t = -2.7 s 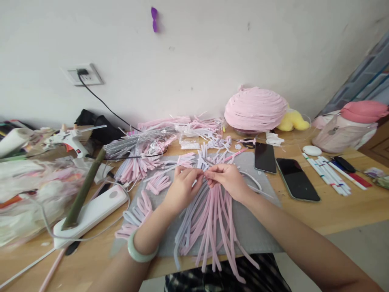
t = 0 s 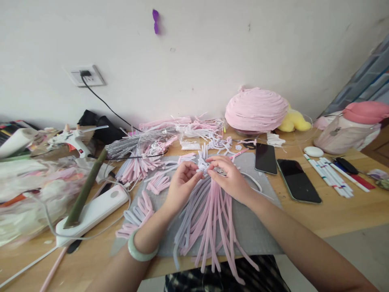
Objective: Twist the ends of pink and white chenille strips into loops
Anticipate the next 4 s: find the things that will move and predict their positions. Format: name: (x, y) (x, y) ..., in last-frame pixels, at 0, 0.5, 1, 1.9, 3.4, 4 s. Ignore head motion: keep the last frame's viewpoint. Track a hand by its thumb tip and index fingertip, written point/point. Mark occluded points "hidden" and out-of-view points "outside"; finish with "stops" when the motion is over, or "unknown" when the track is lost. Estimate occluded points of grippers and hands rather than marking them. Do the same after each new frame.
left hand: (203, 173)/(197, 169) (200, 170)/(199, 166) (203, 175)/(207, 172) (198, 175)/(206, 169) (202, 173)/(203, 170) (204, 174)/(201, 173)
right hand: (210, 171)/(209, 173) (207, 177)/(198, 174) (212, 173)/(206, 177) (206, 176)/(205, 182) (210, 174)/(202, 170) (209, 177)/(208, 178)

